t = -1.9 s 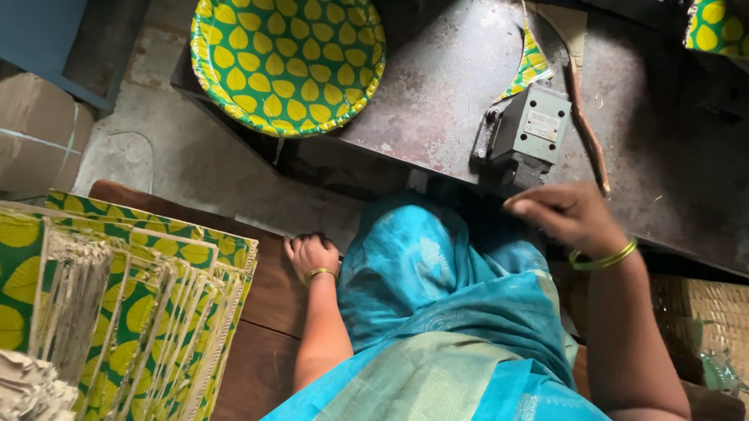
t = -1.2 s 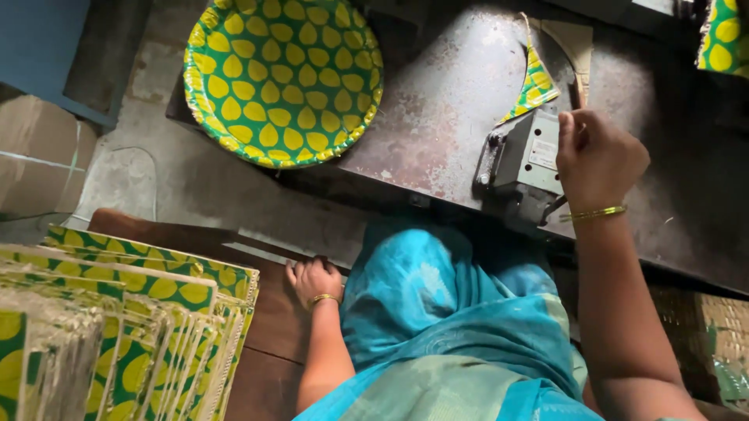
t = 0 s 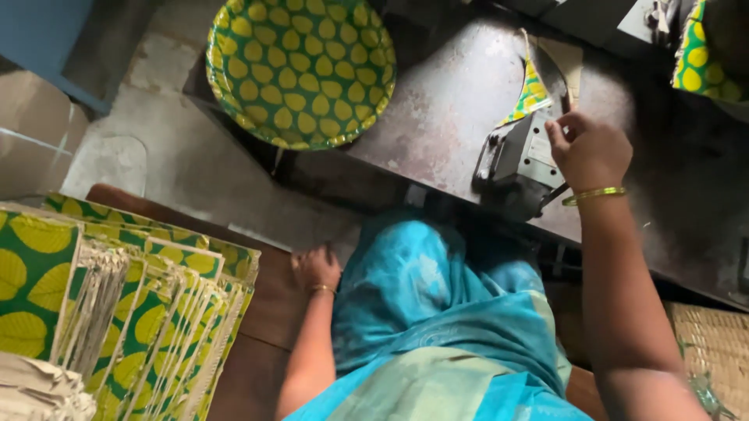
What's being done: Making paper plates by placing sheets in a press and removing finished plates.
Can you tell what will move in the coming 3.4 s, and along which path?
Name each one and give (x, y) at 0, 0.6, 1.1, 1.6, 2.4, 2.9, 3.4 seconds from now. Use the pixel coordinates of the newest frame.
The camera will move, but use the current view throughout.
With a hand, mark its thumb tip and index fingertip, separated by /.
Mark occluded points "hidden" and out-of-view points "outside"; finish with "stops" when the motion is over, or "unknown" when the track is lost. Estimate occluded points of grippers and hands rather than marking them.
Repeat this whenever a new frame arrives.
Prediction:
black valve lever: (554, 195) (549, 198) (554, 201) (557, 204) (563, 208) stops
leaf-print paper offcut: hidden outside outside (517, 83) (514, 78) stops
leaf-print paper plate: hidden hidden hidden hidden outside outside (297, 73)
left hand: (332, 244)/(331, 244) (458, 7)/(460, 32) (458, 1)/(459, 14) (496, 101)/(492, 111) (324, 252)/(322, 245) (321, 247)/(320, 244) (318, 248)/(316, 245)
right hand: (548, 124)/(559, 129) (541, 125)/(549, 129) (545, 130)/(552, 134) (558, 158)/(562, 158) outside (387, 22)/(388, 6) (313, 165)/(306, 141)

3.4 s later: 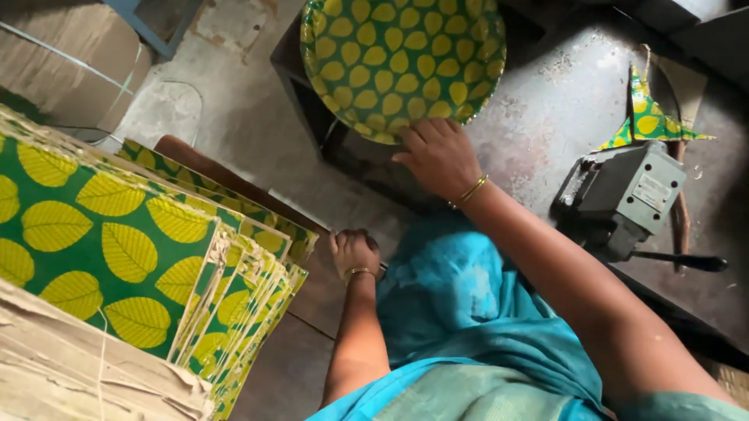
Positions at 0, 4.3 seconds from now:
leaf-print paper plate: (404, 56) (330, 38)
left hand: (367, 237)/(365, 232) (508, 138)/(519, 130)
right hand: (399, 157)/(397, 130) outside

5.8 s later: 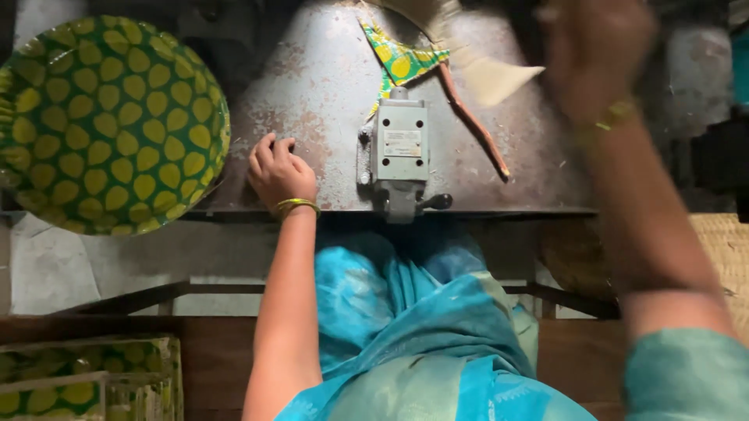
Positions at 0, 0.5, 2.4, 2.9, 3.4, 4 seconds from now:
leaf-print paper offcut: (491, 72) (396, 48) hidden hidden hidden hidden
leaf-print paper plate: hidden outside hidden hidden hidden (585, 113)
left hand: (288, 155)/(291, 143) (286, 153)/(288, 141) (277, 165)/(285, 150) (286, 169)/(290, 156) (286, 173)/(291, 160) (296, 160)/(292, 147)
right hand: (569, 12)/(555, 17) (401, 61)/outside unknown

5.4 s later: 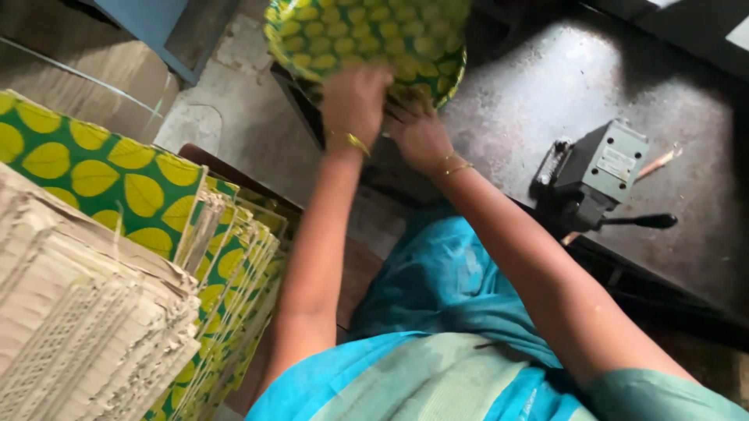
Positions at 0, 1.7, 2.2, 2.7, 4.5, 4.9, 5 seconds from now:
leaf-print paper plate: (367, 35) (367, 17) stops
leaf-print paper sheet: hidden hidden hidden (713, 246) outside outside outside
left hand: (384, 81)/(388, 73) outside unknown

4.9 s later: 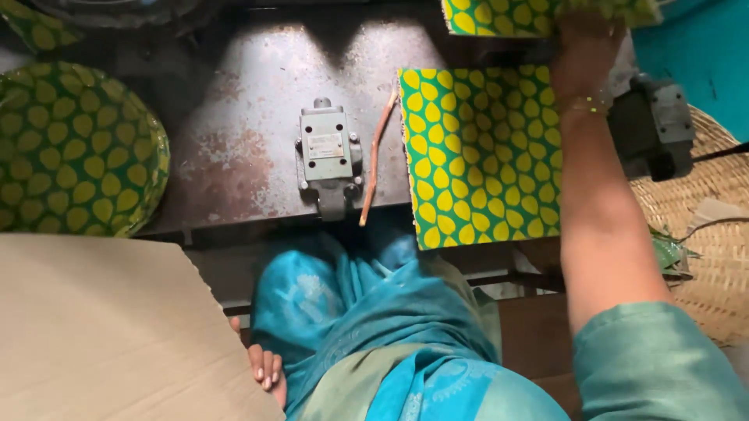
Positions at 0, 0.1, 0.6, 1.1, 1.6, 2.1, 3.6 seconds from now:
leaf-print paper sheet: (544, 16) (551, 8) outside outside outside stops
leaf-print paper sheet: (117, 333) (118, 325) (127, 305) (127, 297) (214, 216) (263, 155) outside
left hand: (229, 353)/(237, 320) (230, 342)/(239, 311) (229, 333)/(248, 304) (236, 332)/(252, 303) (151, 329)/(146, 316) (118, 286)/(145, 258) (229, 296)/(230, 297)
right hand: (567, 42)/(563, 21) (526, 44)/outside (480, 18)/outside (468, 7)/outside (442, 181)/(389, 144) (436, 150)/(408, 133) outside

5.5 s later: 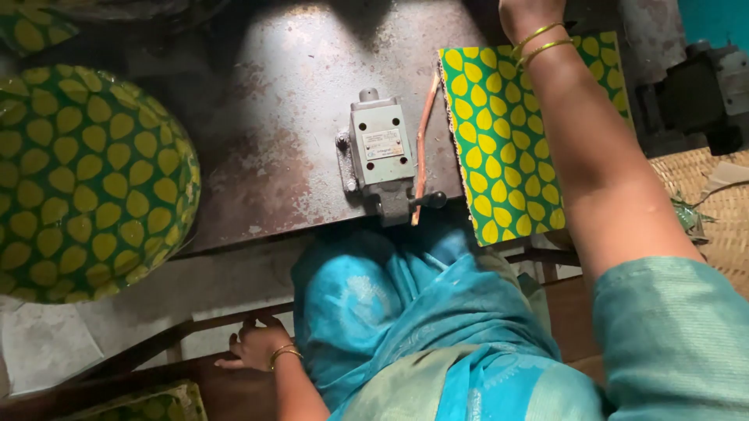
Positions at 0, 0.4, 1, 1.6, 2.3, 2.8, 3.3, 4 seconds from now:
black valve lever: (429, 201) (429, 201) (429, 201) (429, 201) (429, 201) (429, 201) (419, 245) (417, 244)

